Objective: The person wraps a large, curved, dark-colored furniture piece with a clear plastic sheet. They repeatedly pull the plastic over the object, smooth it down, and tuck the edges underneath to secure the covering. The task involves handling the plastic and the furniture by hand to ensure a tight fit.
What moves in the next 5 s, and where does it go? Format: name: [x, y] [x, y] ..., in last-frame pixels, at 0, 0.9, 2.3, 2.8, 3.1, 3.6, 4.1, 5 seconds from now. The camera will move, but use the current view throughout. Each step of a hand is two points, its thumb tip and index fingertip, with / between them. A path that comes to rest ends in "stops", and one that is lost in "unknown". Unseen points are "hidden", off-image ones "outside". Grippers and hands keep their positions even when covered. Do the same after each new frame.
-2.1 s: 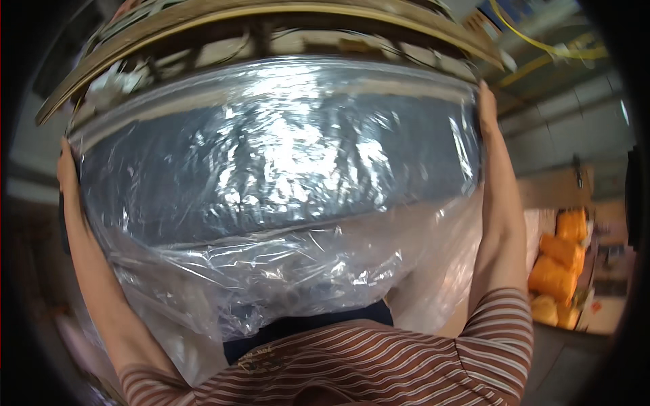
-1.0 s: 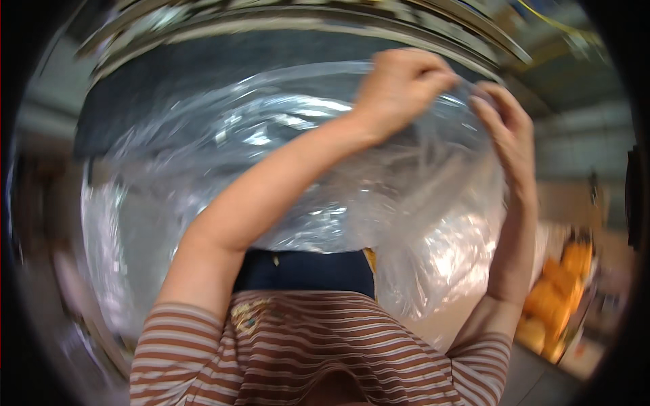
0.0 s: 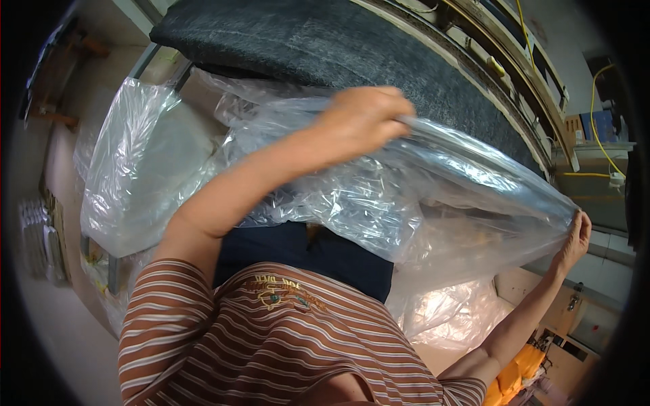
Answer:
large clear plastic sheet: [371, 193] [339, 145] [337, 134] [377, 140] [386, 128] [351, 104] [346, 102] [330, 108]
left hand: [403, 129]/[403, 124] [268, 38]/[268, 11] outside outside outside outside outside outside
right hand: [579, 215]/[578, 212] [547, 195]/[545, 198] [554, 202]/[553, 201] [543, 168]/[542, 167] [544, 153]/[543, 153] [551, 165]/[553, 173] [559, 167]/[551, 170] [546, 178]/[544, 180]

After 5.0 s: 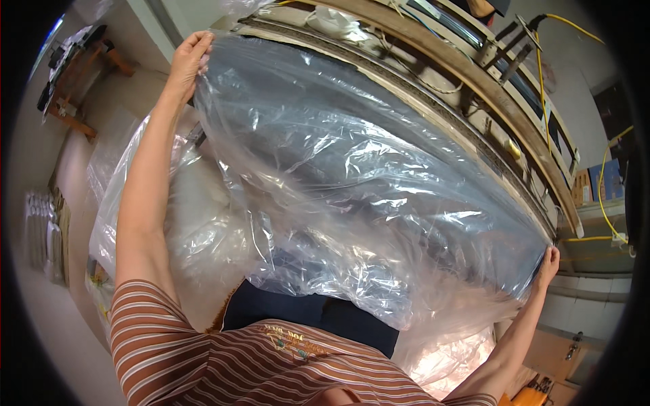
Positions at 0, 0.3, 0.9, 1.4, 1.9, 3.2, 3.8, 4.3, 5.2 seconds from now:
large clear plastic sheet: [350, 198] [355, 194] [383, 202] [385, 203] [347, 192] [439, 291] [435, 326] [406, 332] [432, 291]
left hand: [210, 36]/[215, 37] [235, 29]/[236, 30] [258, 16]/[254, 19] [239, 14]/[238, 24] [196, 40]/[203, 43] [363, 81]/[367, 59] [330, 199]/[332, 194] [143, 30]/[141, 25] [181, 66]/[181, 67]
right hand: [550, 247]/[547, 248] [551, 243]/[550, 241] [555, 232]/[554, 235] [560, 238]/[558, 244] [540, 255]/[542, 255] [540, 290]/[536, 290] [479, 314]/[478, 310] [423, 378]/[428, 378] [535, 265]/[539, 259]

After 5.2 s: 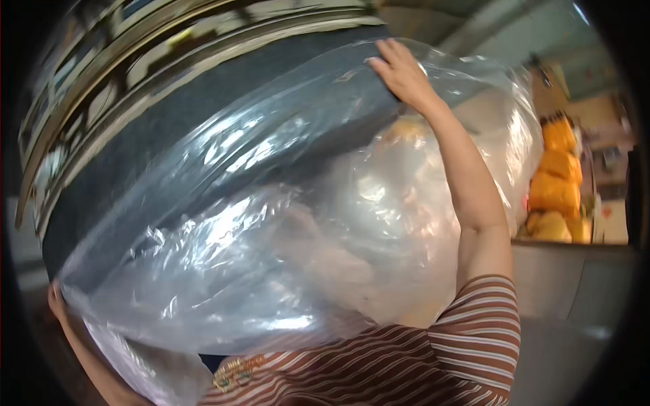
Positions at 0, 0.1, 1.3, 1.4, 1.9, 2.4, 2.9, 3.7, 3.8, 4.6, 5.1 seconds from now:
large clear plastic sheet: [300, 203] [253, 215] [158, 262] [165, 255] [183, 249] [200, 241] [273, 236] [237, 200] [233, 200] [232, 199] [228, 223]
left hand: [55, 282]/[57, 280] [51, 283]/[54, 280] [44, 226]/[44, 224] [44, 224]/[44, 223] [46, 220]/[46, 220] [48, 225]/[48, 223] [50, 219]/[50, 221] [48, 243]/[48, 245] stops
right hand: [378, 58]/[381, 48] [371, 53]/[374, 35] [214, 209]/[228, 219] [212, 192]/[224, 196] [226, 266]/[217, 258] [408, 190]/[404, 172] [576, 145]/[580, 134] [344, 84]/[354, 66] [341, 83]/[346, 73] [319, 88]/[326, 76] [347, 230]/[345, 228]

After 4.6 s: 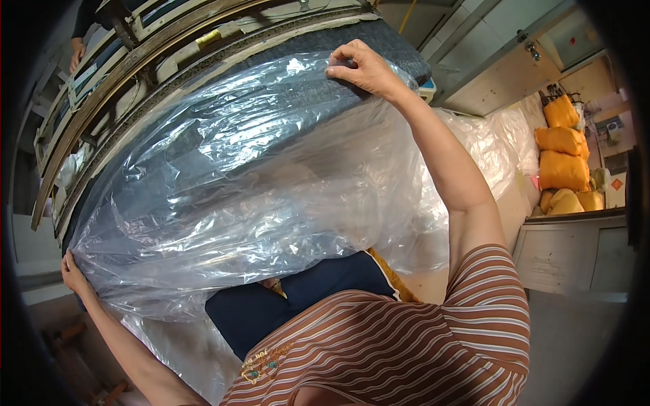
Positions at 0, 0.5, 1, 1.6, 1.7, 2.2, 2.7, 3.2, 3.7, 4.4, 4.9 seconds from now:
large clear plastic sheet: [259, 183] [258, 202] [246, 222] [247, 237] [246, 237] [223, 189] [223, 178] [219, 175] [224, 199] [301, 217] [305, 258]
right hand: [329, 72]/[334, 63] [374, 174]/[372, 174] [329, 122]/[328, 124] [330, 113]/[338, 114] [332, 110]/[337, 108] [341, 9]/[341, 11] [325, 14]/[333, 13] [338, 1]/[345, 10] [307, 64]/[319, 75] [355, 110]/[348, 102] [401, 187]/[397, 186]

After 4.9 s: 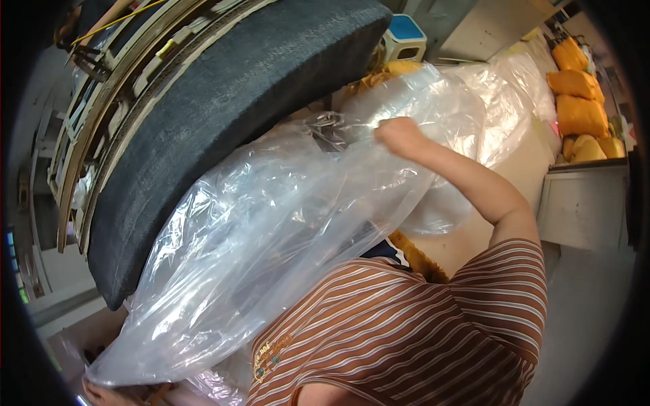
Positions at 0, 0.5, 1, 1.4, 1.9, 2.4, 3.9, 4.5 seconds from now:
large clear plastic sheet: [279, 223] [320, 145] [283, 127] [214, 192] [179, 236] [174, 216] [248, 157] [243, 159]
left hand: [83, 378]/[80, 374] [97, 265]/[100, 270] [112, 295]/[117, 298] [97, 245]/[99, 245] [92, 244]/[95, 245] [94, 240]/[95, 237] [101, 282]/[100, 282] [97, 313]/[95, 311]
right hand: [392, 141]/[388, 140] [495, 7]/[487, 4] [330, 4]/outside outside [110, 268]/[109, 259] [281, 100]/[297, 76] [300, 28]/[301, 17] [281, 24]/[280, 12]

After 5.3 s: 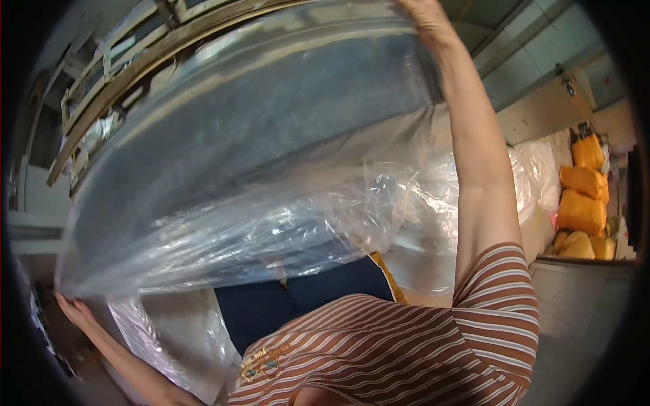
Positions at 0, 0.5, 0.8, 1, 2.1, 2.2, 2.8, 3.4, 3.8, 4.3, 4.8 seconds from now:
large clear plastic sheet: [264, 173] [259, 158] [253, 158] [256, 160] [273, 202] [271, 205] [329, 204] [335, 198] [328, 201] [283, 157] [278, 139]
left hand: [58, 290]/[57, 283] [70, 196]/[71, 194] [69, 192]/[70, 194] [66, 199]/[68, 200] [74, 341]/[75, 337] [82, 348]/[82, 344] [276, 186]/[275, 173] [252, 214]/[250, 216] [241, 247]/[235, 248] [164, 106]/[164, 108] [172, 86]/[165, 100]
right hand: [389, 3]/[386, 2] [389, 20]/[391, 21] [389, 20]/[403, 19] [391, 17]/[405, 19] [325, 99]/[324, 100] [324, 106]/[323, 107] [347, 133]/[337, 129] [350, 115]/[348, 114] [344, 106]/[350, 101] [308, 36]/[311, 36] [314, 29]/[330, 23]

